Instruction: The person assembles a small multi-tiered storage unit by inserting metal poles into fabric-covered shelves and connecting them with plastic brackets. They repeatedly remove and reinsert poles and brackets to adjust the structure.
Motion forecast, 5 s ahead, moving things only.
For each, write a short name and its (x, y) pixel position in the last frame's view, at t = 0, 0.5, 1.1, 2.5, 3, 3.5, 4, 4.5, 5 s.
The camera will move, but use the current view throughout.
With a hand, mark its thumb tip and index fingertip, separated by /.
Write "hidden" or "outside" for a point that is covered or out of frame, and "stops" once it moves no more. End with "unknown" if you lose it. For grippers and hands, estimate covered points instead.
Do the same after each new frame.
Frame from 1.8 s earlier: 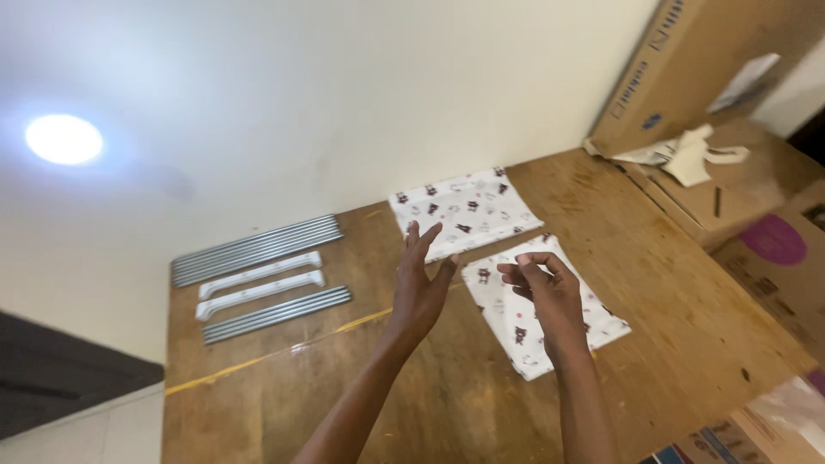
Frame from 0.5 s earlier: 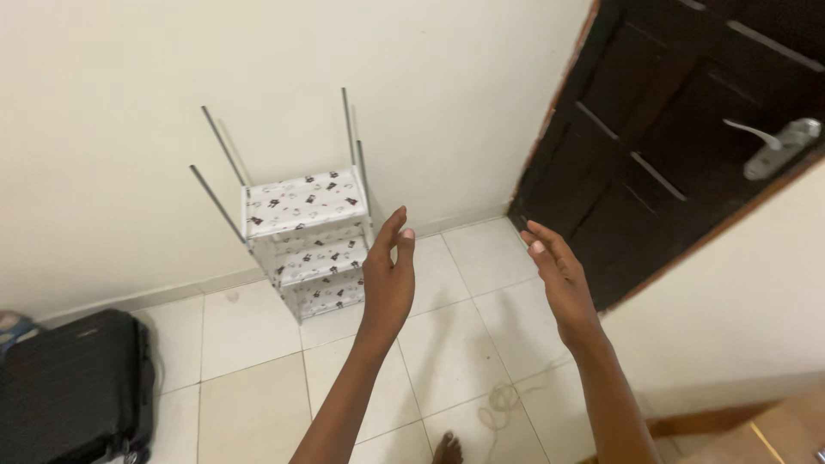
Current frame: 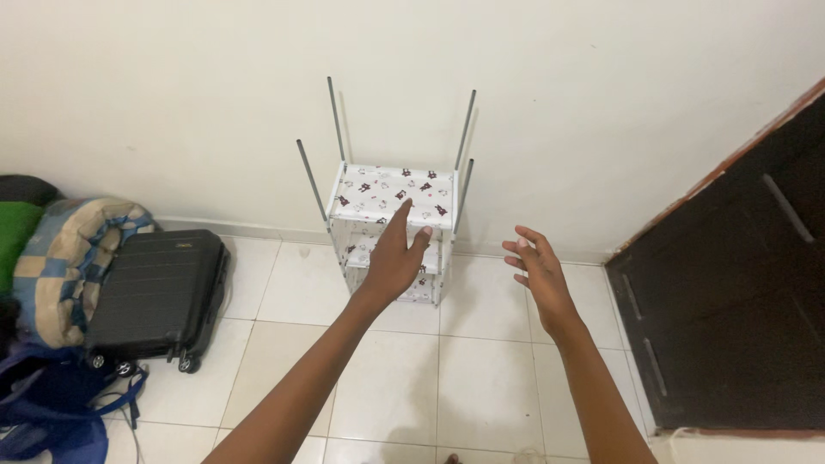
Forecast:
gray metal pole: (463, 196) (463, 196) (464, 201) (459, 191) (460, 172) (525, 161) (589, 199) outside outside
left hand: (428, 228)/(406, 199) (417, 229)/(404, 213) (417, 253)/(409, 235) (417, 255)/(409, 233) (415, 254)/(409, 232) (437, 195)/(444, 200) (517, 175)/(523, 171) (701, 351)/(688, 339) outside
right hand: (522, 239)/(515, 230) (462, 201)/(478, 197) (461, 184)/(468, 207) (455, 181)/(471, 202) (463, 181)/(467, 166) (561, 164)/(561, 153) (719, 275)/(715, 277) outside outside

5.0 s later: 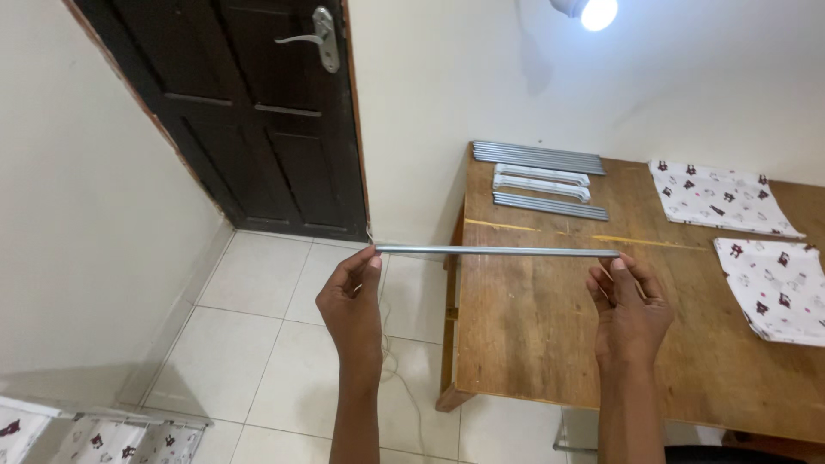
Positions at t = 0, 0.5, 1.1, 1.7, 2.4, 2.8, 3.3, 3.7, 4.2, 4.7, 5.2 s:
gray metal pole: (496, 251) (552, 202) (571, 204) (559, 205) (575, 211) stops
left hand: (376, 259)/(375, 248) (454, 223)/(450, 197) (492, 220)/(484, 211) (486, 221)/(476, 215) (484, 213)/(471, 210) (485, 170)/(479, 172) (234, 255)/(214, 239) outside outside outside outside
right hand: (619, 263)/(619, 258) (660, 280)/(671, 261) (624, 256)/(628, 246) (600, 241)/(600, 236) (602, 250)/(599, 244) (574, 180)/(590, 192) (438, 149)/(454, 165) (201, 250)/(192, 214) outside outside outside

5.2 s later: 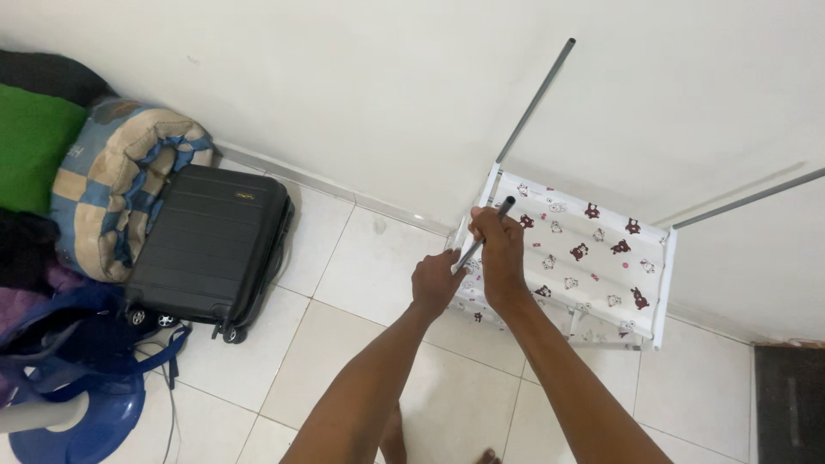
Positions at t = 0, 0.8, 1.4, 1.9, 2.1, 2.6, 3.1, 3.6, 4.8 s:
gray metal pole: (482, 237) (489, 246) (499, 248) (581, 160) (647, 213) (740, 297) outside outside hidden
left hand: (465, 270)/(459, 255) (460, 263)/(455, 273) (463, 269)/(458, 260) (460, 268)/(451, 247) (472, 205)/(486, 198) (684, 221)/(682, 203) outside unknown
right hand: (480, 212)/(485, 239) (472, 224)/(490, 243) (479, 226)/(488, 247) (577, 126)/(588, 158) (752, 194)/(736, 222) outside unknown

